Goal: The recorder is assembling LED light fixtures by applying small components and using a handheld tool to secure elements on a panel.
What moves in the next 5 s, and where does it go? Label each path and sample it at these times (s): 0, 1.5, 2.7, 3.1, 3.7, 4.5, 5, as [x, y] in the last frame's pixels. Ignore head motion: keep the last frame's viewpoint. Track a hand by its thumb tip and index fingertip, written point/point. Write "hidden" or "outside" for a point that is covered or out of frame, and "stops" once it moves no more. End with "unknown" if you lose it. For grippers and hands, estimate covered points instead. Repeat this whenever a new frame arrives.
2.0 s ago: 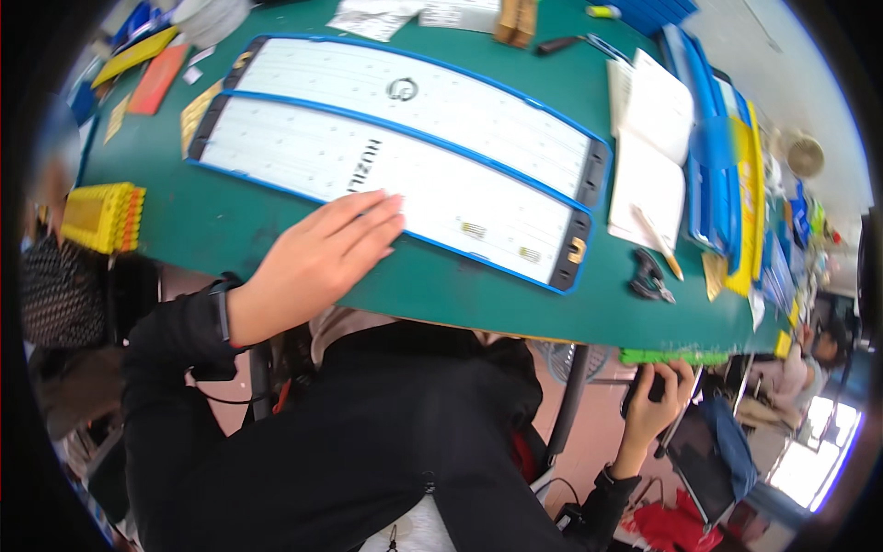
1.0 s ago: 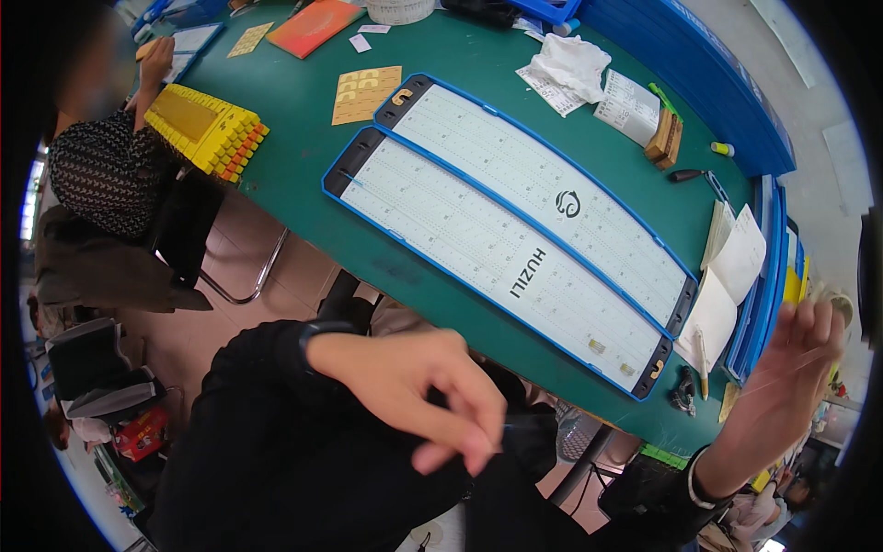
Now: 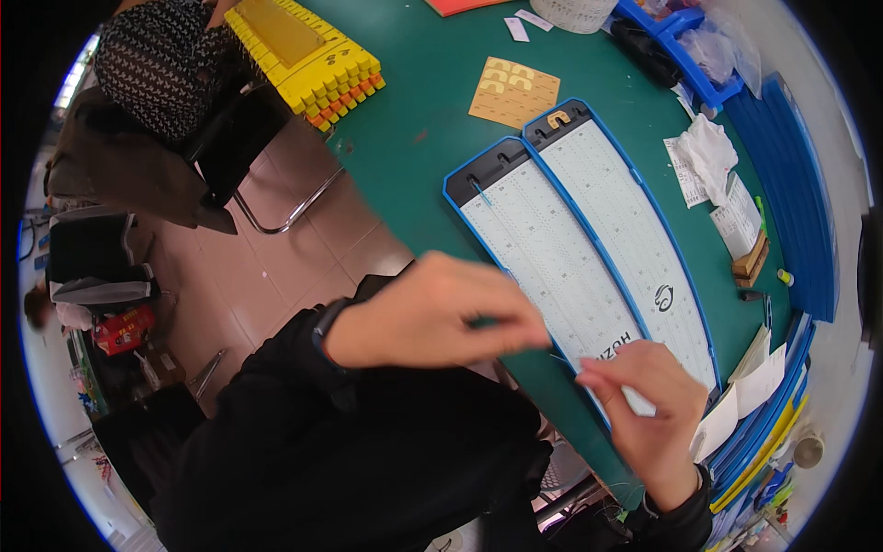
black-handled pliers: [672, 476] [672, 476] [672, 476] [672, 476] [672, 476] [667, 478] [678, 447]
thin fishing line with hooks: [566, 359] [499, 211] [574, 317] [568, 313] [567, 323] [570, 313] [570, 313]
left hand: [530, 342]/[535, 335] [452, 205]/[457, 168] [497, 280]/[511, 215] [507, 259]/[522, 196] [556, 446]/[627, 403] [566, 418]/[625, 395] [531, 453]/[621, 397]
right hand: [578, 383]/[588, 358] [495, 200]/[503, 212] [675, 383]/[680, 381] [645, 399]/[651, 403] [643, 417]/[648, 416] [646, 480]/[682, 462] [710, 468]/[727, 438]

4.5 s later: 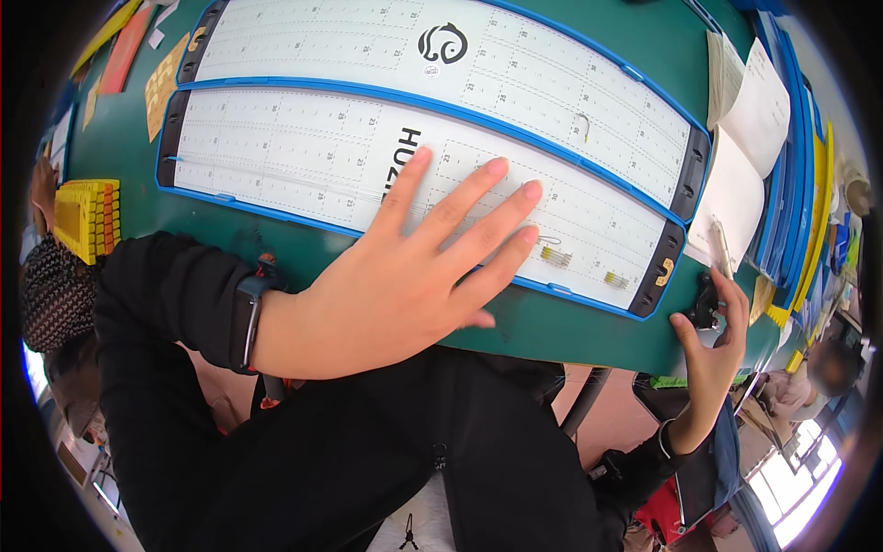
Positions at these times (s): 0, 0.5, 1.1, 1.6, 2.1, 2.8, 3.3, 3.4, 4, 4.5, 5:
black-handled pliers: [705, 304] [675, 276] [633, 272] [641, 281] [640, 280] [638, 281] [638, 279] [637, 279] [651, 289] [672, 146] [747, 245]
left hand: [465, 312]/[521, 242] [451, 376]/[524, 245] [446, 365]/[523, 244] stops
right hand: [675, 319]/[714, 275] [745, 308]/[756, 234] [741, 269]/[695, 261] [749, 276]/[711, 271] [748, 279]/[710, 272] [749, 285]/[709, 276] [749, 284]/[708, 273] [749, 281]/[708, 273] [761, 308]/[727, 291] [617, 139]/[612, 121] [708, 206]/[719, 201]

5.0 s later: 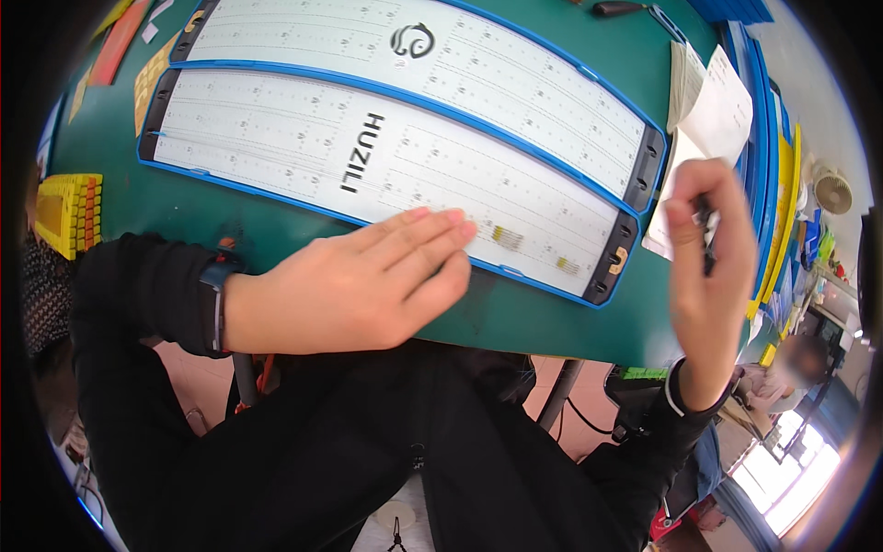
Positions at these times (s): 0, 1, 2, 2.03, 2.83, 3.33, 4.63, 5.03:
black-handled pliers: [705, 232] [651, 282] [636, 293] stops
left hand: [420, 283]/[446, 253] [471, 347]/[547, 258] [456, 270]/[524, 248] [456, 270]/[524, 249] unknown
right hand: [666, 199]/[676, 193] [735, 305]/[704, 281] [729, 292]/[694, 289] [727, 292]/[694, 289] [721, 296]/[692, 294] [720, 302]/[691, 296] stops

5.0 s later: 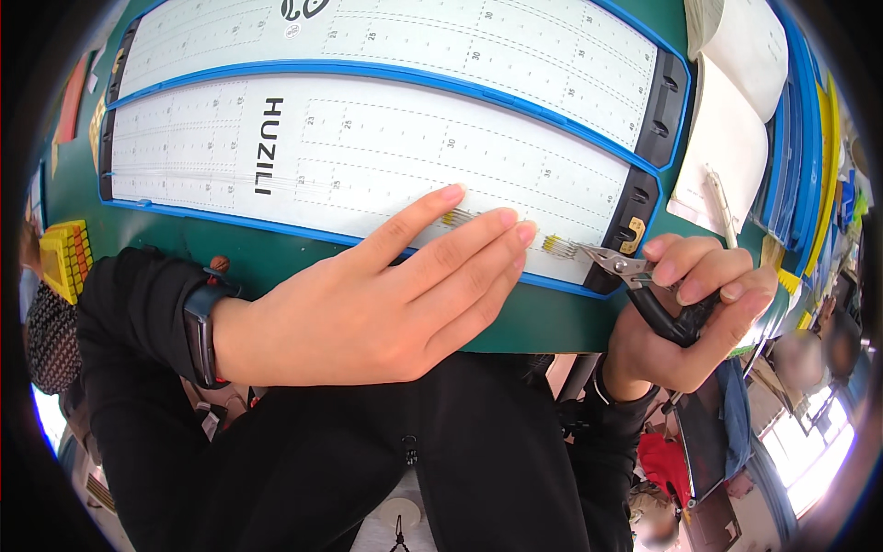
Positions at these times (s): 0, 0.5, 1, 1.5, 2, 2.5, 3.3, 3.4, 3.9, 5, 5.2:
black-handled pliers: [654, 282] [654, 280] [666, 294] [699, 305] stops
thin fishing line with hooks: hidden hidden hidden hidden hidden hidden [201, 266] [222, 181] [217, 248] [186, 135] [183, 136]
left hand: [454, 297]/[499, 259] [458, 297]/[498, 260] [464, 293]/[499, 257] [416, 277]/[495, 241] [367, 273]/[436, 205] [351, 316]/[363, 210] [187, 330]/[216, 353] [163, 284]/[191, 291] [166, 282]/[247, 321] [142, 196]/[113, 178] [143, 197]/[112, 180]
right hand: [766, 303]/[731, 291] [769, 304]/[730, 289] [778, 330]/[745, 310] [681, 343]/[754, 309] [667, 355]/[681, 356] [697, 378]/[697, 382] unknown

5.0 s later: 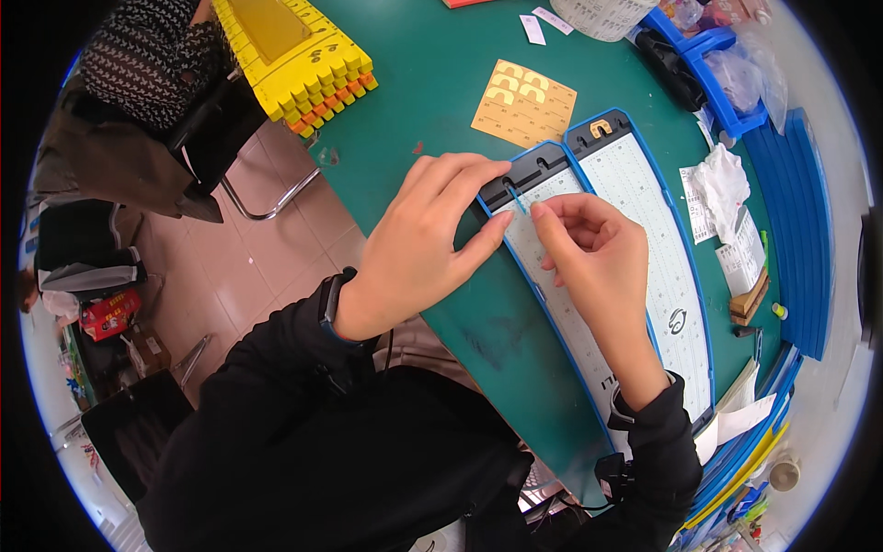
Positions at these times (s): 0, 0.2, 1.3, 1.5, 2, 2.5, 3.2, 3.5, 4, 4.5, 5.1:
black-handled pliers: [635, 508] [635, 508] [635, 508] [635, 508] [635, 508] [635, 508] [635, 508] [656, 512] [652, 461] [646, 467] [644, 467]
thin fishing line with hooks: [530, 211] [527, 208] [610, 268] [603, 259] [593, 299] [579, 345] stops
left hand: [496, 218]/[504, 170] [495, 219]/[504, 171] [500, 273]/[533, 218] [501, 270]/[531, 214] [500, 257]/[529, 208] [560, 446]/[628, 414] [569, 400]/[616, 414] [566, 392]/[617, 407] [543, 450]/[617, 411] stops
right hand: [537, 215]/[539, 224] [533, 208]/[535, 217] [714, 321]/[718, 308] [706, 310]/[709, 302] [726, 373]/[733, 368] [637, 442]/[644, 431] [603, 516]/[643, 494] [659, 535]/[683, 509] [694, 485]/[686, 464] [690, 488]/[684, 471] [689, 492]/[685, 473]

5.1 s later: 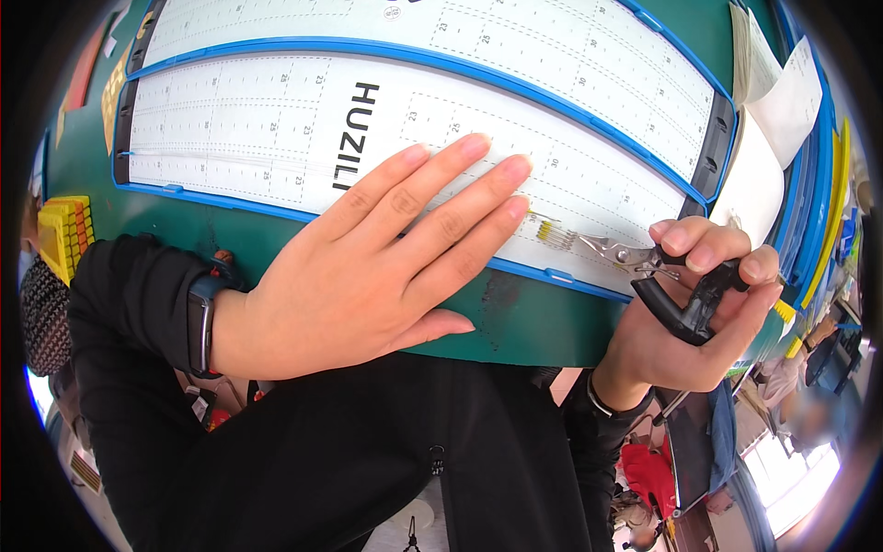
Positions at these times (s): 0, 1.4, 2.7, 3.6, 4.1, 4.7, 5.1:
right hand: [777, 297]/[750, 263] [773, 300]/[746, 283] [777, 287]/[750, 256] [780, 289]/[750, 254] [784, 297]/[753, 276] [785, 298]/[755, 279] [784, 296]/[750, 271]

